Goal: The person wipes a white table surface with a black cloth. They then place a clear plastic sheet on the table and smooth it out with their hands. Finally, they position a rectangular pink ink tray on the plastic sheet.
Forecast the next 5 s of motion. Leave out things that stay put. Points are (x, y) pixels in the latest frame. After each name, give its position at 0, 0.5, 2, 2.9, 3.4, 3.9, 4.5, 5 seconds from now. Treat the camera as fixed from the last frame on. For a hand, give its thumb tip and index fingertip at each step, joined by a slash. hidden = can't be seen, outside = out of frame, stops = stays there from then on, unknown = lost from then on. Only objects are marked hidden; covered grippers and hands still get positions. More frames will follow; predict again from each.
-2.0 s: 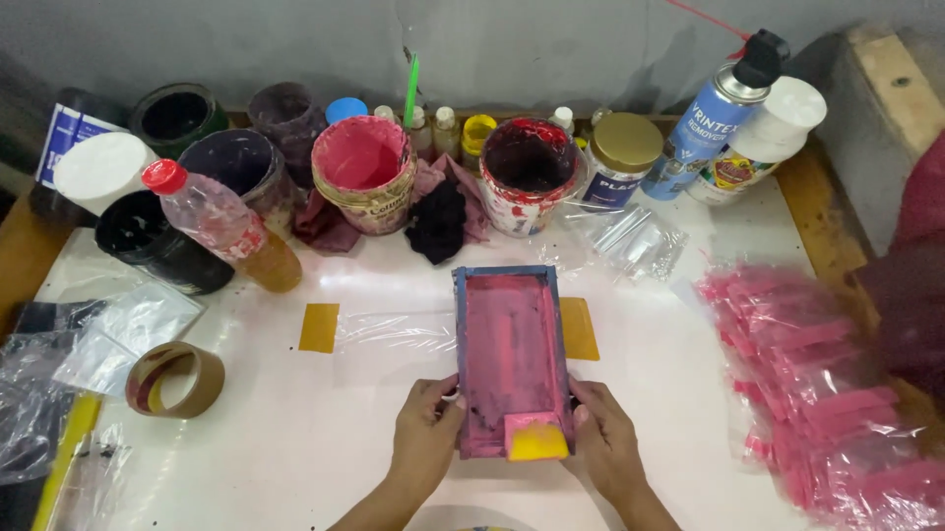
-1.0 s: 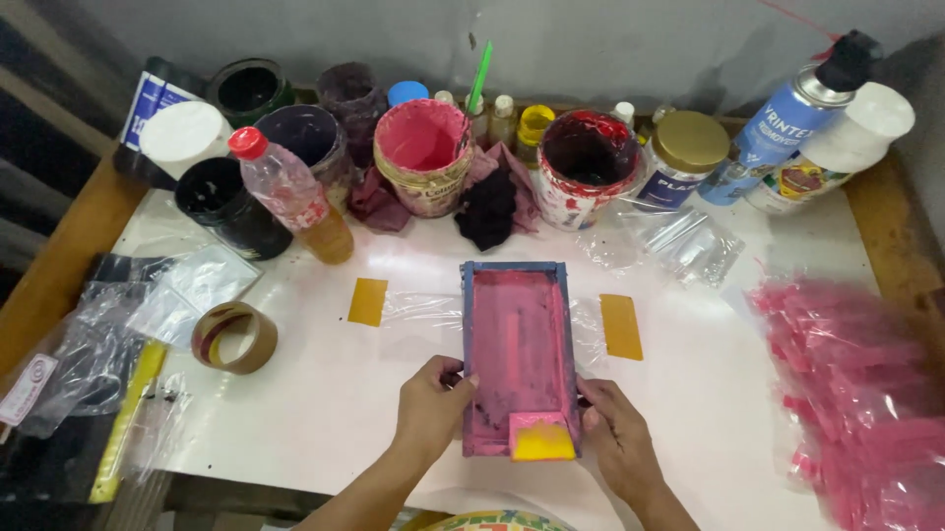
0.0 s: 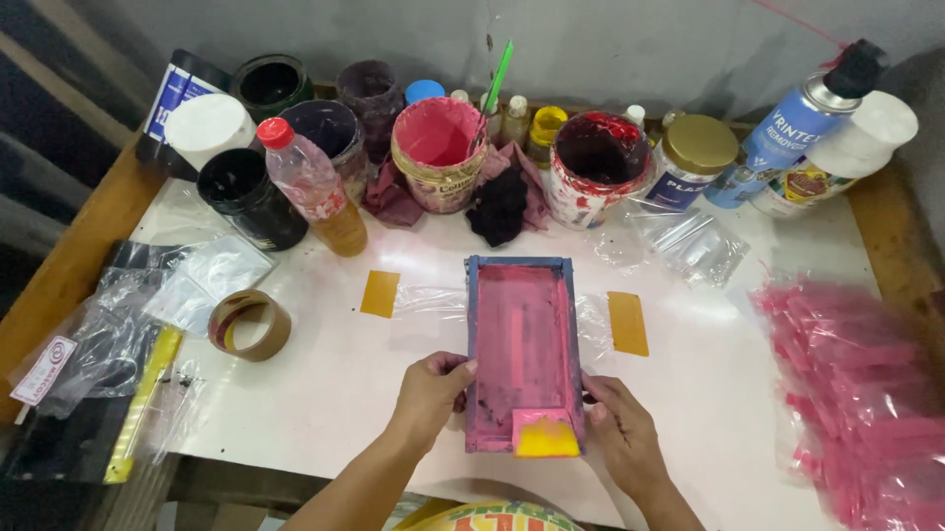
pink ink tray (screen frame with yellow squeegee): (523, 354) (501, 353) (573, 336) (509, 350) (511, 350) (560, 341) (586, 342) (593, 333)
stack of clear plastic bags: (695, 246) (695, 246) (695, 246) (695, 246) (721, 240) stops
left hand: (472, 363)/(475, 372) (450, 362)/(456, 374) (525, 339)/(526, 341) (459, 357)/(459, 357) (459, 355)/(462, 356) (515, 347)/(511, 340) (529, 351)/(536, 345) (538, 354)/(542, 336)
right hand: (595, 406)/(580, 375) (587, 370)/(583, 345) (644, 395)/(631, 371) (587, 295)/(582, 272) (639, 243)/(634, 227) (640, 392)/(621, 370) (654, 400)/(641, 377) (659, 393)/(650, 372)

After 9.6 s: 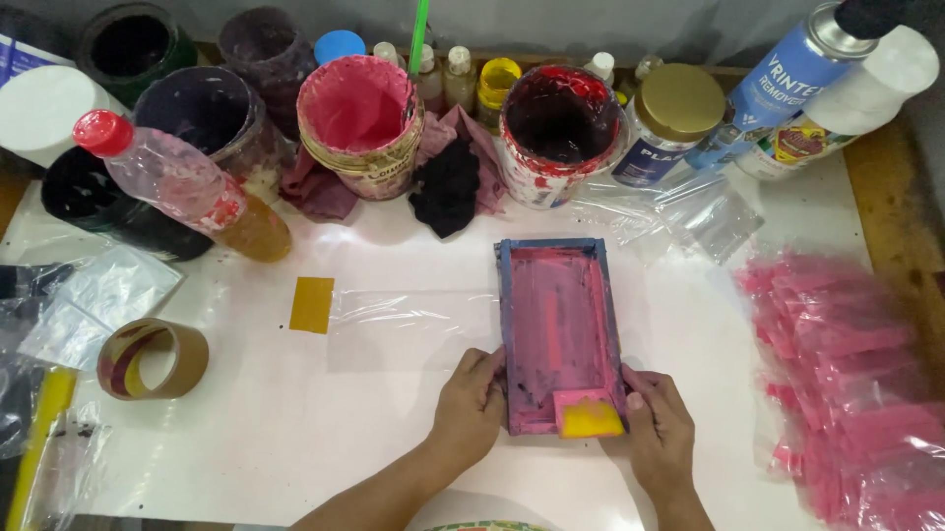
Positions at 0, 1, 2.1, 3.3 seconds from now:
left hand: (492, 384)/(509, 349) (495, 382)/(508, 345) (495, 383)/(507, 341) (463, 398)/(471, 373)

